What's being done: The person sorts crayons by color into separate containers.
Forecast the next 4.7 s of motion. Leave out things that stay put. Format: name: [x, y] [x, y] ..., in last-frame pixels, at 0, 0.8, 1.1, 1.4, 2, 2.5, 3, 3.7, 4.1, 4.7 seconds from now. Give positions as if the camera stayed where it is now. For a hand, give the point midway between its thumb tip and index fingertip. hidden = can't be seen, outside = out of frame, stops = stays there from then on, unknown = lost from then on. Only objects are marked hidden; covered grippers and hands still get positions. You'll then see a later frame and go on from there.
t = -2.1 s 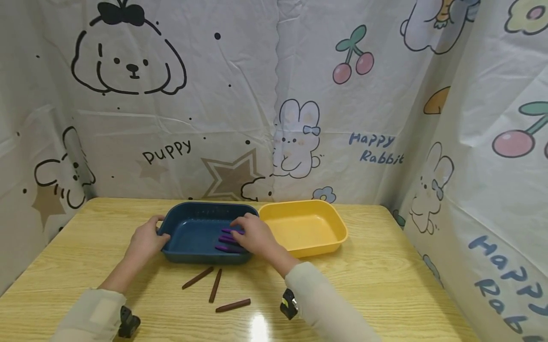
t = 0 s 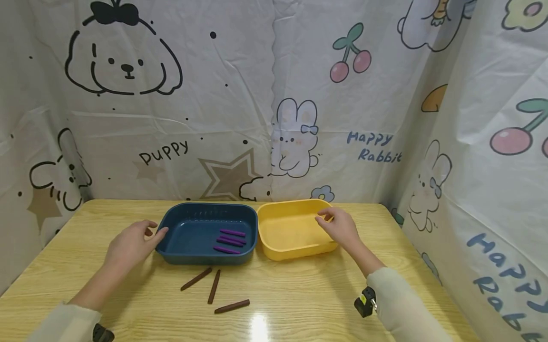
brown crayon: [197, 278] [197, 278] [197, 278] [197, 278] [199, 277] [202, 280] [211, 273] [229, 246] [240, 232] [254, 218]
left hand: [166, 227] [208, 268] [210, 275] [207, 272] [205, 275] [209, 279] [217, 270] [234, 246] [247, 234] [259, 220]
right hand: [315, 216] [333, 217] stops

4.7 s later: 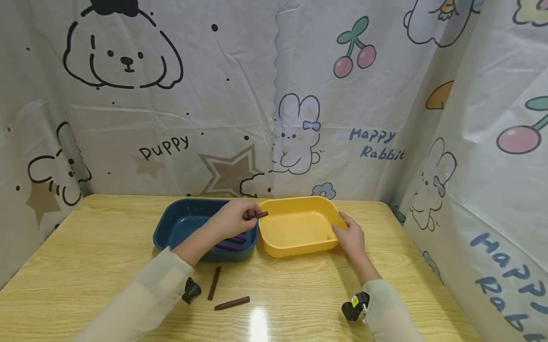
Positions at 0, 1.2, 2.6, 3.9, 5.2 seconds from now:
brown crayon: [255, 216] [276, 212] [283, 232] stops
left hand: [260, 218] [279, 212] [286, 215] [280, 222] [265, 242]

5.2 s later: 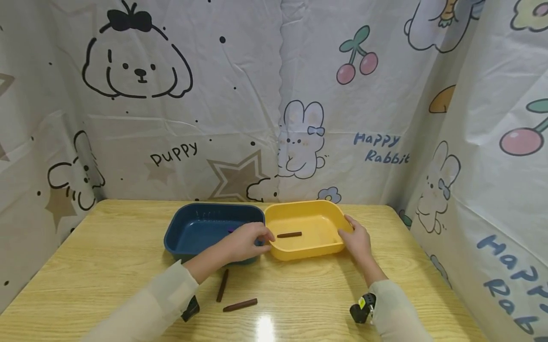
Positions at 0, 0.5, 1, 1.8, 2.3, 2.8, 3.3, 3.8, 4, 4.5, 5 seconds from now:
brown crayon: [241, 305] [241, 305] [241, 305] [243, 303] [245, 300] [250, 287] [261, 273] [270, 251] [272, 246] [279, 237] [282, 230]
left hand: [272, 244] [263, 270] [249, 293] [246, 302] [247, 300] [253, 286] [264, 274] [272, 253] [274, 247] [281, 239] [284, 231]

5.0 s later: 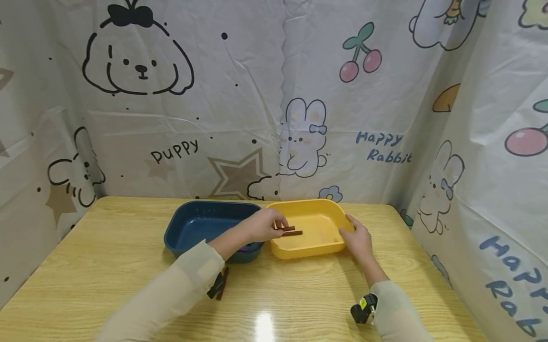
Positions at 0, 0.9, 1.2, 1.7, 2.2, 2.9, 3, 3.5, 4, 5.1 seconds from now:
brown crayon: [283, 229] [292, 229] [292, 228] [293, 231] [288, 240] stops
brown crayon: [223, 284] [223, 284] [223, 284] [223, 284] [223, 284] [223, 284] [223, 284] [223, 284] [227, 281] [232, 276]
left hand: [285, 230] [293, 230] [293, 229] [293, 226] [289, 226] [278, 242] [274, 246] [252, 267] [228, 281] [227, 281]

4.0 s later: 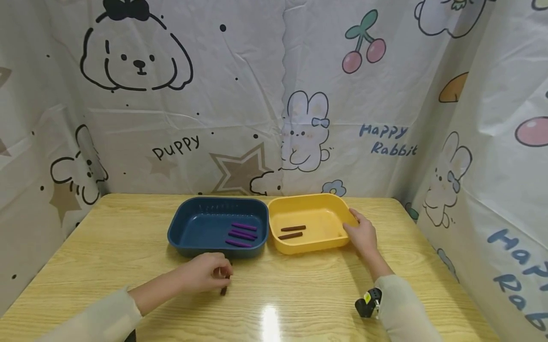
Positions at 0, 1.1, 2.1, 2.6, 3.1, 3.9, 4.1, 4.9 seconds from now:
brown crayon: [226, 281] [231, 276] [243, 262] [253, 243] [267, 220] [278, 208] [280, 207] [286, 206]
left hand: [231, 277] [231, 277] [243, 263] [254, 245] [268, 223] [278, 211] [281, 209] [286, 207]

